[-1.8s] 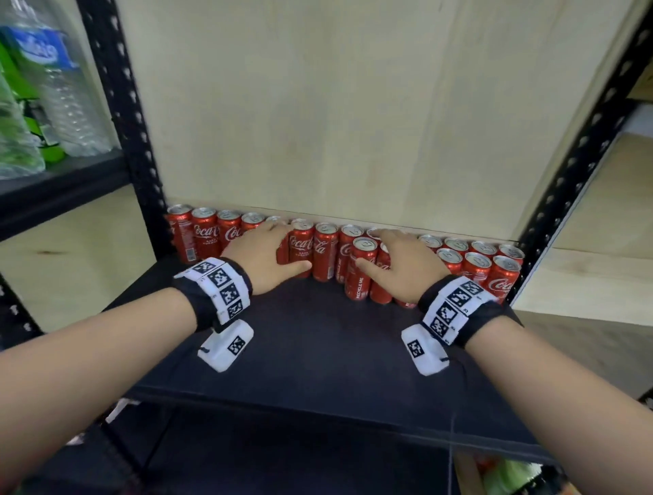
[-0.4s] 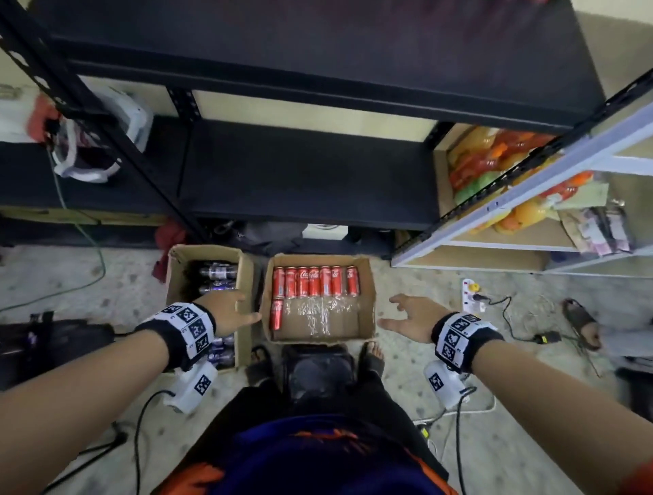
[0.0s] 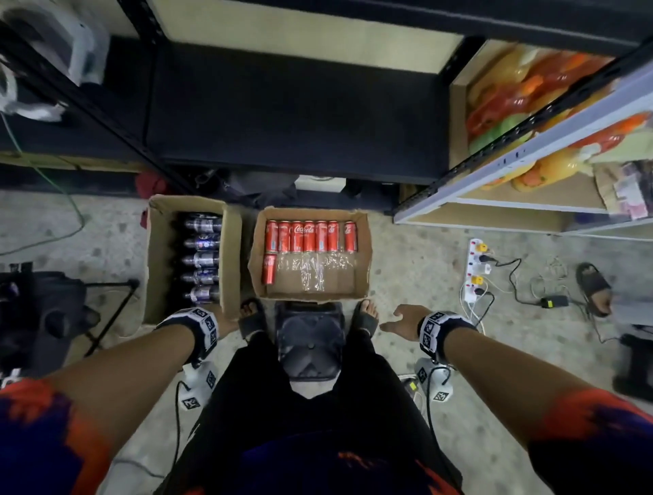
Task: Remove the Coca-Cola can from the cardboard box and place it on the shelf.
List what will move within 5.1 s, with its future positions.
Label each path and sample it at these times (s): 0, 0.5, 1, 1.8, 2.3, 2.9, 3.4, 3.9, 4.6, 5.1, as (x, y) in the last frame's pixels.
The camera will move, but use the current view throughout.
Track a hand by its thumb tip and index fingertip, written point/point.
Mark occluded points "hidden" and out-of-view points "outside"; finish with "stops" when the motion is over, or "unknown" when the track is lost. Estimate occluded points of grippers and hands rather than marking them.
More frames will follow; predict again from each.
red Coca-Cola can: (269, 269) (269, 269) (269, 269) hidden hidden (288, 270) (295, 285) (307, 291) (338, 237) hidden
red Coca-Cola can: (350, 237) (350, 237) (350, 237) (345, 231) (348, 239) (350, 250) (353, 276) (382, 294) (498, 240) outside
left hand: (251, 320)/(230, 326) (273, 308)/(263, 301) (289, 272)/(282, 273) unknown
right hand: (371, 320)/(396, 314) (363, 304)/(376, 303) (348, 276)/(353, 269) (337, 237)/(352, 221) unknown

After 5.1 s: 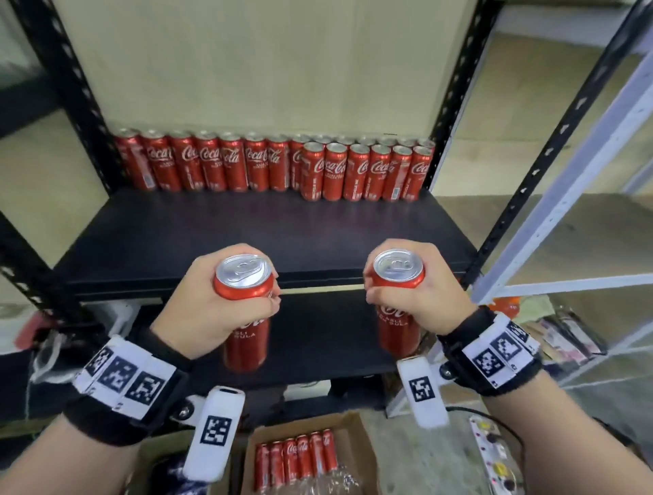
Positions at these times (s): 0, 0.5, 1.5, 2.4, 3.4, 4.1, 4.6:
red Coca-Cola can: (245, 311) (184, 232) (290, 222) (296, 218) (278, 188) (273, 173) (272, 173)
red Coca-Cola can: (398, 303) (333, 234) (336, 219) (335, 219) (301, 192) (293, 174) (292, 173)
left hand: (276, 307)/(271, 281) (209, 223)/(208, 199) (309, 213)/(299, 199) (300, 216)/(310, 185) (275, 192)/(283, 163) (271, 174)/(277, 148) (269, 171)/(277, 133)
right hand: (367, 292)/(371, 278) (308, 222)/(309, 206) (321, 209)/(323, 200) (342, 217)/(318, 193) (301, 192)/(292, 167) (296, 177)/(293, 154) (294, 165)/(288, 134)

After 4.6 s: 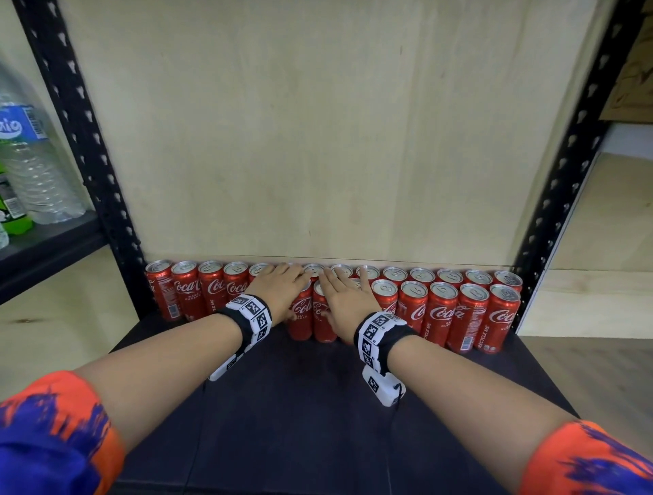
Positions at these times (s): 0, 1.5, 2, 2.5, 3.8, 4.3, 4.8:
left hand: (296, 312)/(309, 267) (205, 415)/(197, 349) outside/(170, 479) outside outside outside outside
right hand: (326, 307)/(321, 269) (301, 393)/(322, 338) outside outside outside outside outside

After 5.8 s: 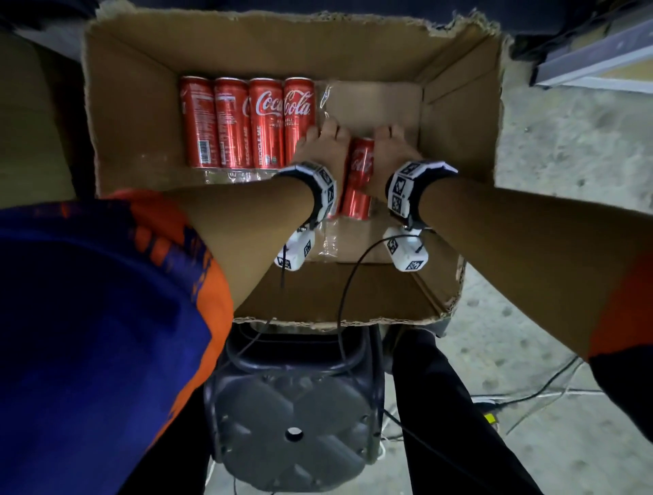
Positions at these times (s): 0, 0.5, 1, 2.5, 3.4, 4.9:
red Coca-Cola can: (324, 200) (322, 230) (317, 232) hidden hidden hidden
red Coca-Cola can: (358, 179) (347, 234) (349, 234) hidden hidden hidden
right hand: (361, 184)/(380, 146) (344, 209)/(362, 186) (336, 227)/(352, 212) unknown

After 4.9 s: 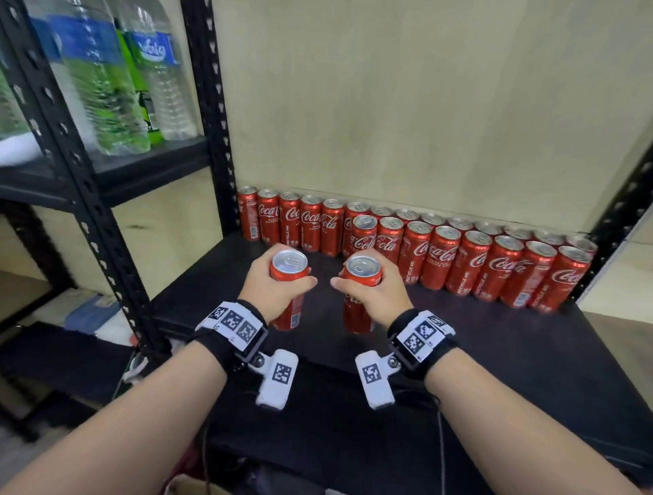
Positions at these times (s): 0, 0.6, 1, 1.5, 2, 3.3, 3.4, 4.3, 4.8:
red Coca-Cola can: (288, 290) (302, 292) (302, 293) (313, 282) (309, 254) (317, 236) (317, 236) (306, 237) (306, 237)
red Coca-Cola can: (360, 294) (357, 295) (357, 297) (342, 285) (333, 257) (336, 239) (336, 238) (329, 241) (329, 241)
left hand: (317, 280)/(302, 264) (325, 290)/(310, 257) (298, 297)/(319, 255) (312, 289)/(325, 254) (309, 261)/(318, 231) (313, 241)/(326, 197) (317, 244)/(327, 197) (233, 300)/(233, 254) (218, 475)/(228, 421)
right hand: (334, 282)/(350, 270) (342, 292)/(354, 252) (360, 296)/(331, 261) (347, 287)/(331, 253) (335, 262)/(333, 235) (332, 233)/(340, 199) (332, 232)/(340, 198) (308, 297)/(344, 253) outside/(367, 479)

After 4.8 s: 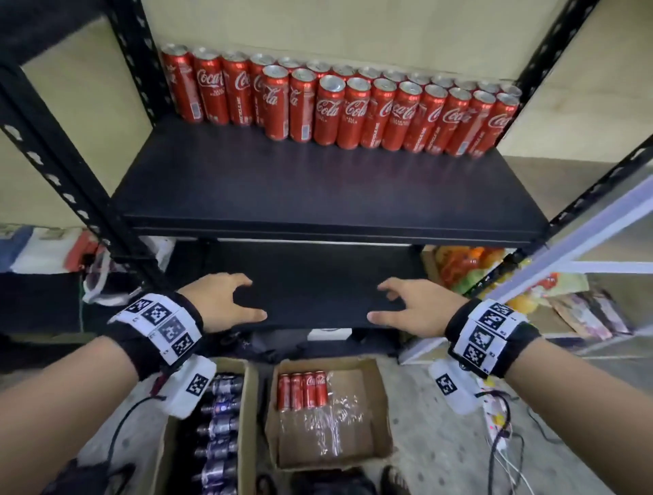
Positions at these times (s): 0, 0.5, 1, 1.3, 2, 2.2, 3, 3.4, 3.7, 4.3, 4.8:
red Coca-Cola can: (309, 390) (309, 390) (309, 390) (309, 390) (309, 390) (309, 390) (313, 403) (315, 434) (314, 437) (314, 429) (310, 440)
red Coca-Cola can: (320, 389) (320, 389) (320, 389) (320, 389) (320, 389) (320, 389) (323, 406) (327, 431) (326, 432) (333, 428) (360, 432)
left hand: (268, 314)/(252, 283) (322, 448)/(304, 430) (310, 471)/(293, 459) (306, 466)/(297, 458) (309, 414)/(299, 399) (306, 402)/(302, 381) (315, 405)/(310, 388) (316, 426)/(314, 418) (316, 427)/(311, 418) (319, 419)/(311, 415) (318, 421)/(310, 423)
right hand: (367, 315)/(378, 287) (407, 444)/(408, 429) (389, 450)/(391, 421) (374, 458)/(378, 440) (343, 423)/(343, 403) (332, 411)/(330, 384) (321, 404)/(321, 390) (323, 427)/(322, 419) (322, 426)/(329, 417) (328, 425)/(330, 422) (344, 425)/(350, 417)

